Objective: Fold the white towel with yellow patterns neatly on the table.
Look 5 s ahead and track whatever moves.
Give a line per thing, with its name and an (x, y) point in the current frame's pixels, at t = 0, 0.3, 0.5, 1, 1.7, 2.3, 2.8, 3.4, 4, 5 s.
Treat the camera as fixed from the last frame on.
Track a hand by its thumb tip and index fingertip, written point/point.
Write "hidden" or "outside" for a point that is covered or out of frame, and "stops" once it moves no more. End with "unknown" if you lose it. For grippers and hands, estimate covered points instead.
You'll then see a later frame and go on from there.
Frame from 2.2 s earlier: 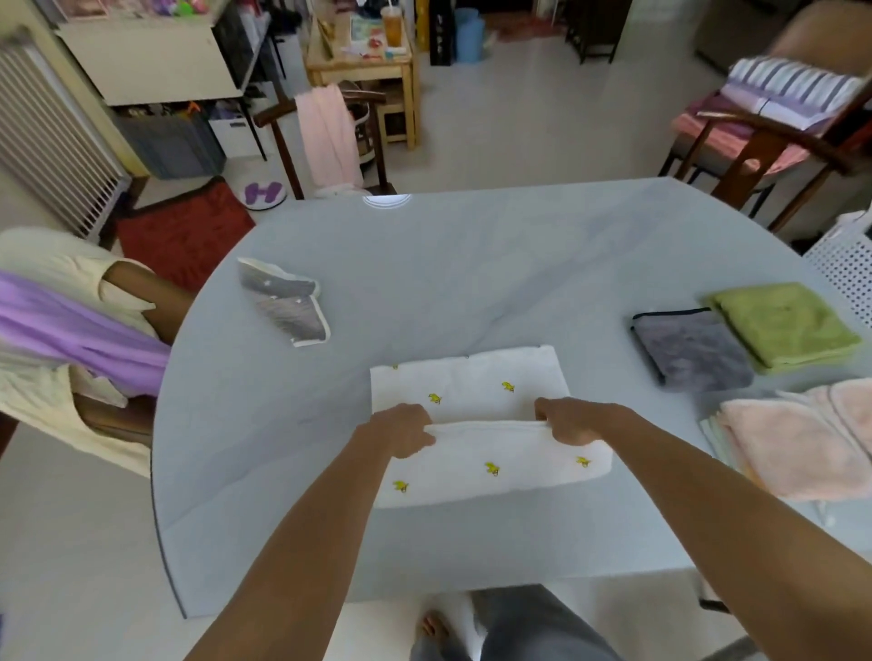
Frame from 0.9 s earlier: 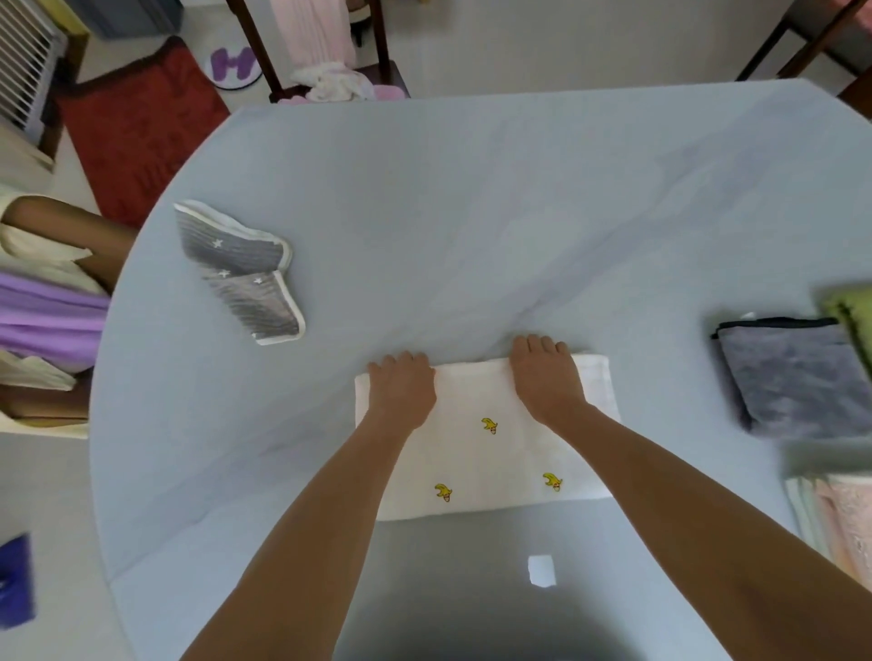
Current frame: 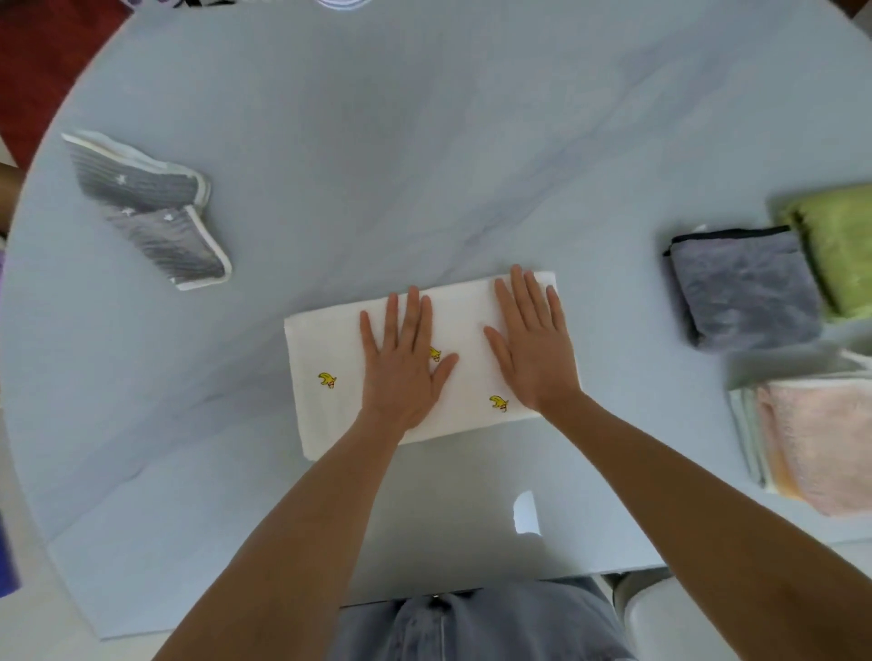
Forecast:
white towel with yellow patterns: (433, 363) (433, 363) (433, 363) (441, 362) (436, 383) (381, 367) (385, 377) (387, 373) (354, 341) (472, 295)
left hand: (450, 353)/(419, 306) (469, 347)/(429, 290) (473, 416)/(439, 307) (464, 423)/(442, 293) (447, 307)/(443, 304) (317, 338)/(304, 339) (323, 332)/(310, 337) (329, 319)/(299, 345) (318, 263)/(310, 275) (395, 135)/(387, 158)
right hand: (491, 324)/(503, 282) (512, 329)/(526, 284) (547, 336)/(593, 315) (541, 325)/(556, 346) (489, 308)/(511, 318) (325, 434)/(338, 402) (380, 314)/(372, 287) (364, 316)/(362, 293) (388, 316)/(408, 292) (541, 205)/(598, 203)

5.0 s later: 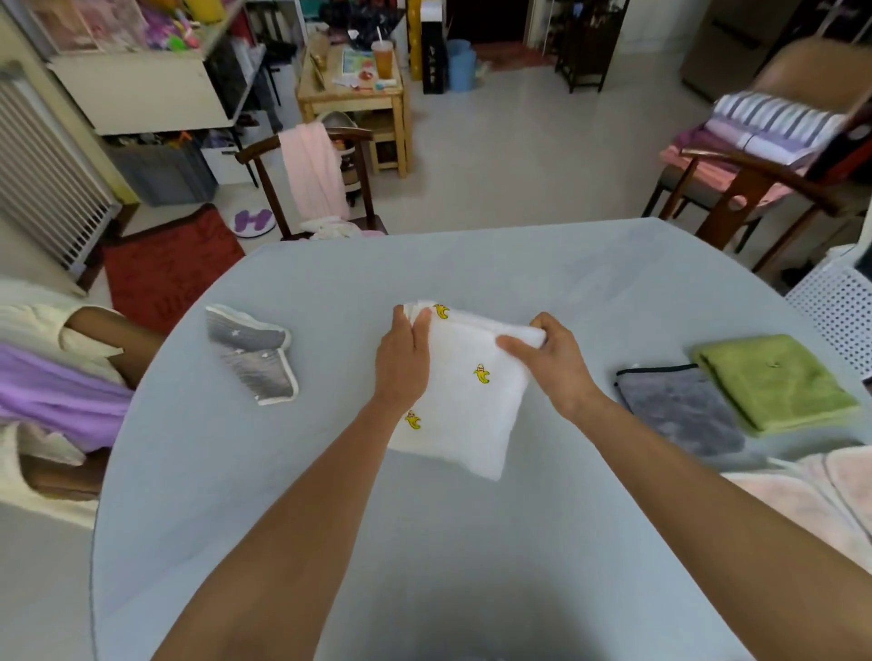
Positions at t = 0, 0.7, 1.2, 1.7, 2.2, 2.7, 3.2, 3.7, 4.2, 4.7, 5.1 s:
white towel with yellow patterns: (463, 388) (440, 461) (444, 462) (464, 403) (502, 378) (498, 409) (547, 395) (850, 369) outside (822, 346) (839, 340)
left hand: (421, 311)/(415, 322) (387, 423)/(371, 443) (401, 451)/(399, 467) (404, 373)/(395, 388) (458, 337)/(437, 350) (454, 367)/(443, 371) (528, 351)/(534, 358) (771, 332)/(769, 339) (754, 320)/(756, 329) (714, 338)/(700, 344) (732, 331)/(722, 314)
right hand: (497, 342)/(526, 340) (475, 471)/(486, 433) (489, 481)/(486, 438) (532, 412)/(489, 384) (507, 353)/(495, 367) (525, 358)/(516, 369) (596, 381)/(612, 383) (804, 345)/(784, 353) (846, 317)/(837, 339) (796, 332)/(793, 353) (811, 334)/(814, 335)

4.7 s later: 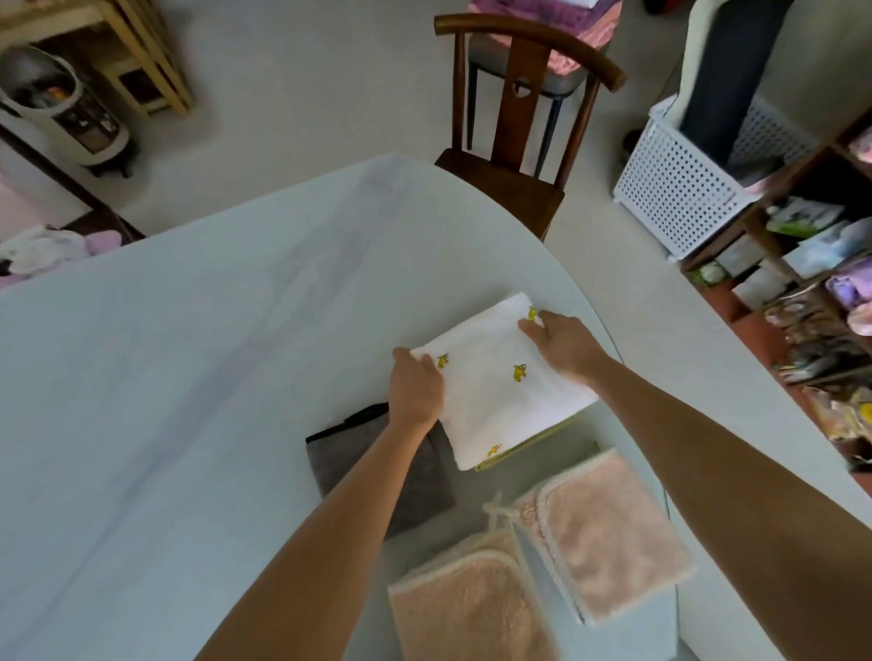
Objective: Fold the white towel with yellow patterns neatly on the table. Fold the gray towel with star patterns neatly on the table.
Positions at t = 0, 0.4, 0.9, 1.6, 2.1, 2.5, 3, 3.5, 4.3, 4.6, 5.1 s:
white towel with yellow patterns: (500, 379) (504, 379) (346, 470) stops
left hand: (422, 356)/(416, 361) (433, 347)/(421, 322) (494, 377)/(462, 342) (200, 496)/(203, 472) outside outside outside outside outside outside outside
right hand: (523, 316)/(535, 334) (537, 318)/(548, 311) (507, 354)/(504, 315) (296, 434)/(308, 441) outside outside outside outside outside outside outside

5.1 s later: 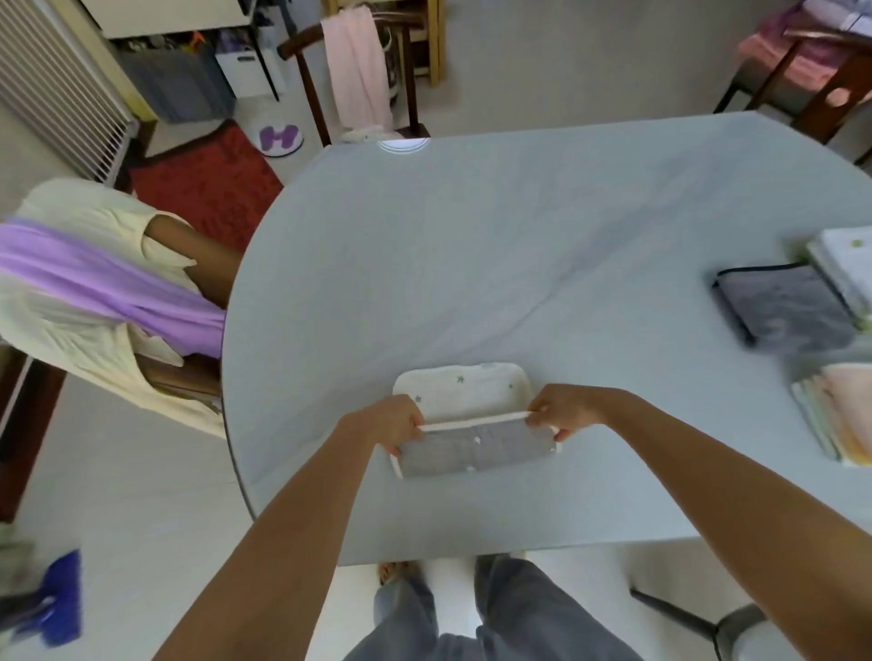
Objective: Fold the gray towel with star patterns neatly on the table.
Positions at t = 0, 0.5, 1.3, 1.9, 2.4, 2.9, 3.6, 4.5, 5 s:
gray towel with star patterns: (471, 423) (471, 408) (475, 416) (476, 413) (478, 411) (471, 417) (475, 410) (518, 399) (488, 392)
left hand: (417, 438)/(412, 442) (407, 363)/(406, 364) (412, 384)/(397, 392) (411, 386)/(404, 387) (408, 371)/(400, 384) (407, 374)/(392, 379) (498, 412)/(477, 372) (528, 430)/(518, 363) (432, 372)/(444, 386)
right hand: (529, 421)/(532, 427) (520, 356)/(526, 366) (507, 378)/(519, 377) (529, 371)/(531, 394) (543, 367)/(548, 382) (543, 404)/(543, 391) (551, 373)/(556, 379) (552, 349)/(557, 364) (462, 371)/(463, 377)

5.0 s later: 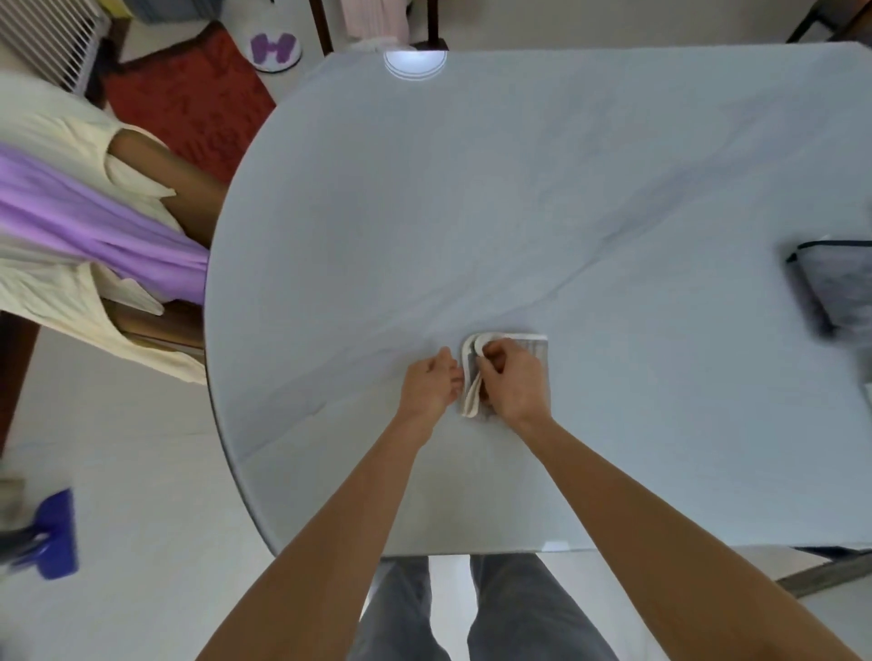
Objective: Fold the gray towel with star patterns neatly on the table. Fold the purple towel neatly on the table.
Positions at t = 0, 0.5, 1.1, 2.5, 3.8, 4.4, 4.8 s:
gray towel with star patterns: (507, 373) (496, 385) (625, 417) outside outside stops
left hand: (445, 350)/(460, 368) (472, 385)/(455, 377) (609, 342)/(584, 358) outside outside (710, 331)/(684, 311) (176, 449)/(180, 423)
right hand: (482, 352)/(483, 358) (517, 385)/(519, 381) (651, 410)/(673, 401) outside outside (818, 319)/(796, 306) (371, 366)/(370, 377)

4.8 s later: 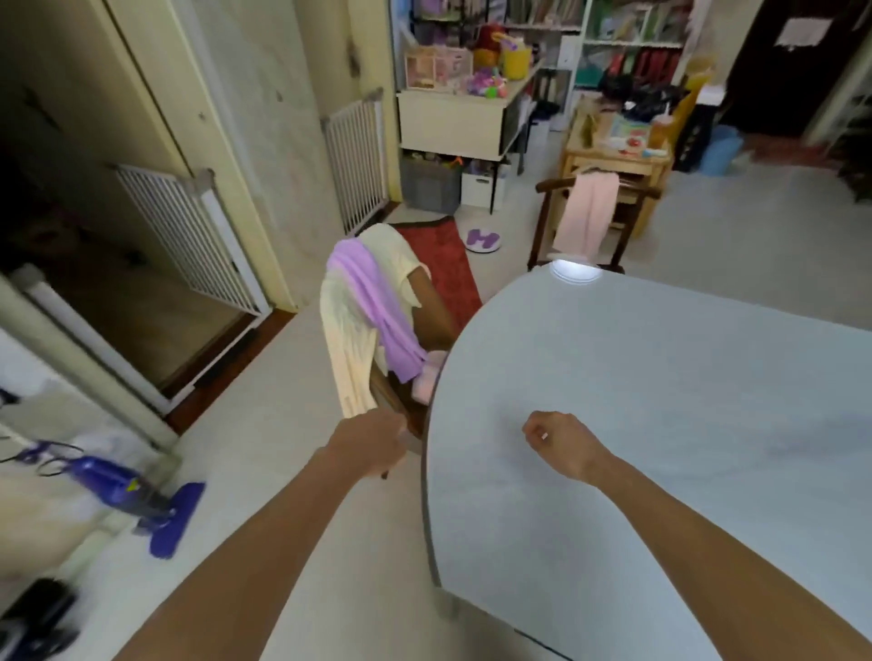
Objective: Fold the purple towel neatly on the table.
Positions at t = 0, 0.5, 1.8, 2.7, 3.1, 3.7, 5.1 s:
purple towel: (379, 307) (379, 307) (417, 382) (612, 503) (664, 442) (696, 339) (631, 394)
left hand: (407, 431)/(403, 421) (256, 324)/(259, 306) (327, 266)/(314, 265) (545, 330)/(548, 324) (578, 300)/(572, 294) (566, 257)/(564, 252) (520, 398)/(512, 395)
right hand: (533, 431)/(527, 440) (355, 316)/(356, 321) (346, 288)/(357, 288) (855, 567)/(844, 564) outside outside (799, 481)/(796, 460)

